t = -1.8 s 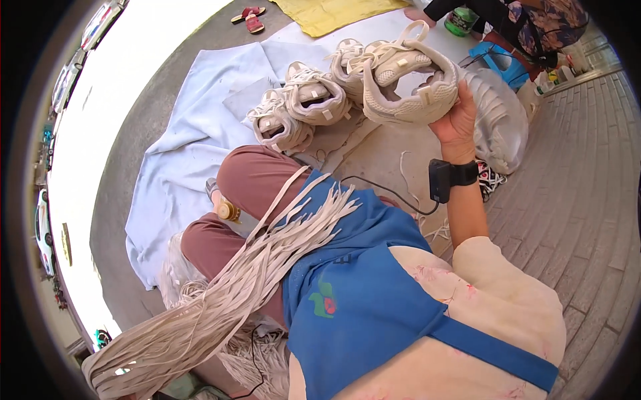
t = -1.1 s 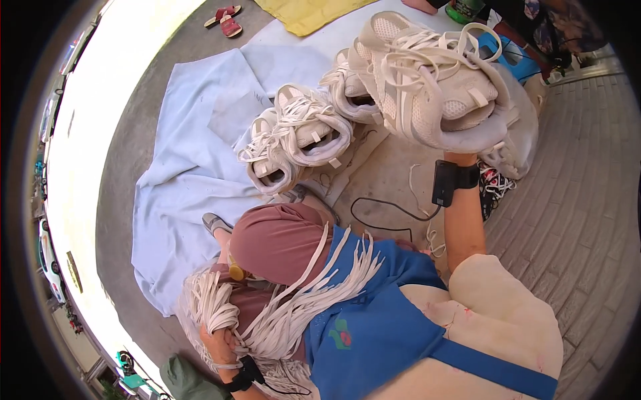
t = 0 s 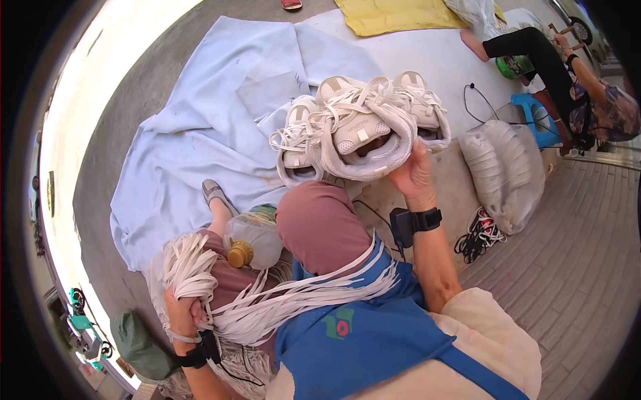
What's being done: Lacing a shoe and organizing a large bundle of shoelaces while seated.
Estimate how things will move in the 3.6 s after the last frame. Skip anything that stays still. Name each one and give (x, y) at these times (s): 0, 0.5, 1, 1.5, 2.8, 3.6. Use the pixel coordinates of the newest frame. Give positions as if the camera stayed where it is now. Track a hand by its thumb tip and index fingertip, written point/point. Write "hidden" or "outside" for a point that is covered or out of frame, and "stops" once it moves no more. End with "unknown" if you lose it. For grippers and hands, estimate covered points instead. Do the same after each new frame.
beige and white laced sneaker: (363, 127) (315, 120) (286, 153) (286, 163) (278, 150) (271, 156)
bundle of cream flat shoelaces: (220, 305) (219, 300) (215, 298) (213, 302) (212, 302) (173, 354)
left hand: (195, 289)/(197, 279) (198, 291)/(201, 284) (200, 298)/(203, 291) (198, 296)/(205, 290) (204, 302)/(206, 292) (133, 350)/(133, 344)
right hand: (417, 141)/(391, 123) (390, 142)/(362, 109) (323, 172)/(313, 145) (326, 174)/(316, 160) (295, 161)/(295, 148) (297, 165)/(288, 148)

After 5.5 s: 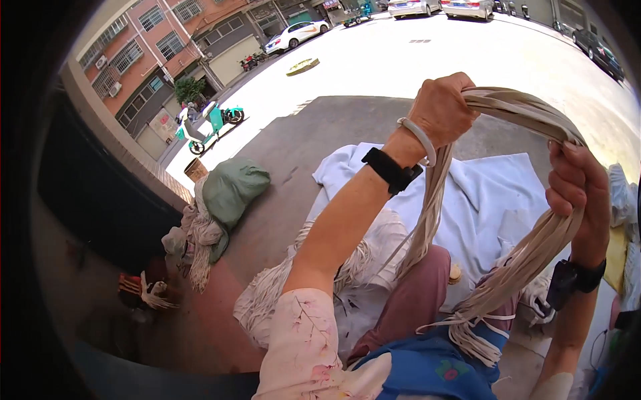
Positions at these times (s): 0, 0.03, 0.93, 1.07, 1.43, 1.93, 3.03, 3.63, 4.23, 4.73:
bundle of cream flat shoelaces: (531, 112) (526, 116) (523, 132) (525, 142) (635, 237) (586, 374) (541, 215) (559, 239) (511, 232) (500, 277)
left hand: (478, 110)/(469, 108) (472, 119)/(462, 117) (396, 58)/(387, 53) (407, 62)/(408, 57) (477, 39)/(479, 32) (581, 71)/(569, 70) (536, 206)/(549, 158) (574, 189)/(570, 162) (481, 120)/(484, 129) (420, 330)/(413, 311)
right hand: (569, 142)/(554, 145) (565, 144)/(549, 146) (614, 268)/(600, 264) (601, 285)/(587, 278) unknown

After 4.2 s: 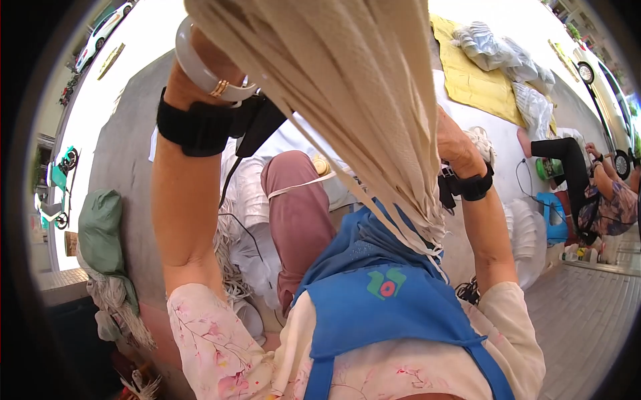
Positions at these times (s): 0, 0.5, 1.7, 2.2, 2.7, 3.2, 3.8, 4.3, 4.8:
bundle of cream flat shoelaces: (351, 90) (364, 156) (369, 197) (336, 205) (305, 194) (289, 189) (296, 189) (289, 187) (308, 185)
left hand: outside (299, 276)/(276, 256) (378, 143)/(375, 126) (199, 127)/(232, 141) (189, 130)/(211, 139) (207, 126)/(228, 131) (202, 124)/(219, 123) (209, 122)/(225, 126) (264, 127)/(278, 128)
right hand: (385, 128)/(378, 115) (461, 56)/(461, 45) (382, 112)/(383, 94) (423, 150)/(408, 141) (485, 161)/(474, 150) (507, 158)/(503, 156) (541, 142)/(535, 136) unknown

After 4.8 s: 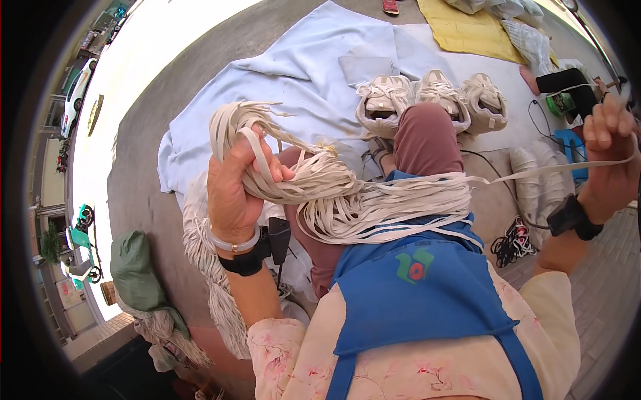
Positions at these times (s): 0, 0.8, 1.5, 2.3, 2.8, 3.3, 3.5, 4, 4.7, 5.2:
bundle of cream flat shoelaces: (311, 182) (344, 178) (337, 184) (332, 174) (338, 174) (333, 181) (337, 183) (325, 189) (330, 192) (319, 202)
left hand: (245, 135)/(261, 130) (344, 177)/(350, 174) (275, 156)/(295, 161) (298, 173)/(317, 175) (291, 177)/(312, 180) (296, 188)/(317, 183) (288, 203)/(320, 169) (253, 219)/(293, 172) (264, 245)/(305, 175) (244, 271)/(269, 253)
right hand: (622, 142)/(581, 126) (353, 100)/(350, 103) (418, 12)/(415, 23) (344, 125)/(342, 122) (351, 126)/(343, 113) (335, 144)/(329, 137) (353, 103)/(354, 101) (370, 86)/(367, 82) (336, 143)/(333, 138) (353, 120)/(347, 112)

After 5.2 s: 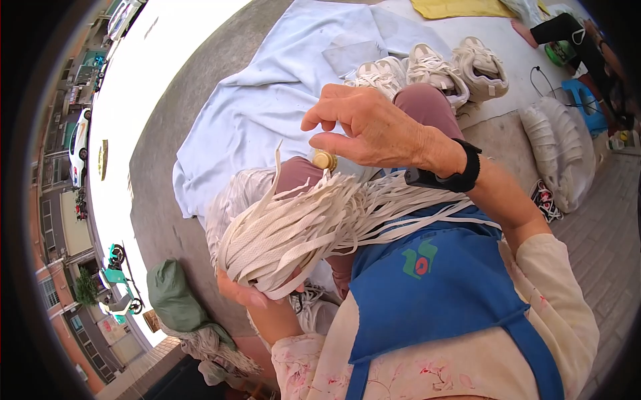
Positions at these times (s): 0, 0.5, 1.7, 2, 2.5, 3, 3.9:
bundle of cream flat shoelaces: (311, 220) (310, 228) (321, 151) (345, 155) (336, 181) (314, 187) (304, 195)
left hand: (253, 297)/(272, 279) (278, 294)/(307, 221) (324, 125)/(335, 119) (365, 133)/(365, 123) (274, 143)/(280, 129) (267, 146)/(275, 126) (238, 157)/(248, 134)
right hand: (323, 132)/(315, 126) (318, 201)/(308, 200) (319, 83)/(301, 80) (329, 86)/(312, 80) (359, 104)/(361, 103) (316, 183)/(310, 157) (290, 179)/(283, 161)

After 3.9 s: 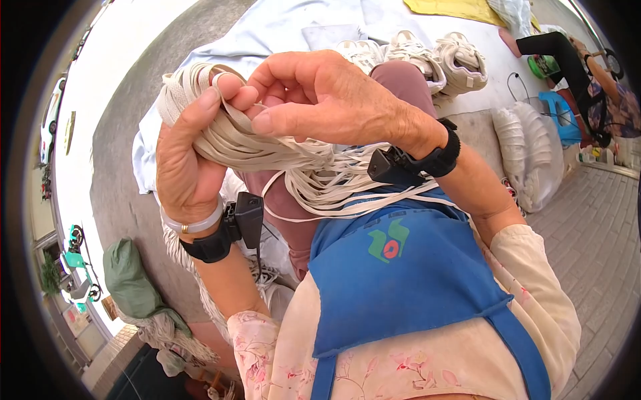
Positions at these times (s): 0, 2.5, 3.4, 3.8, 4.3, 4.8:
bundle of cream flat shoelaces: (270, 148) (281, 149) (227, 177) (253, 167) (251, 156) (247, 171)
left hand: (204, 99)/(220, 76) (119, 168)/(124, 160) (99, 211)/(104, 204) (115, 201)/(120, 195) (122, 171)/(129, 165) (131, 164)/(138, 153)
right hand: (258, 126)/(253, 109) (625, 148)/(621, 139) (275, 178)/(265, 158) (293, 117)/(289, 124) (410, 44)/(396, 54) (403, 137)/(395, 129)

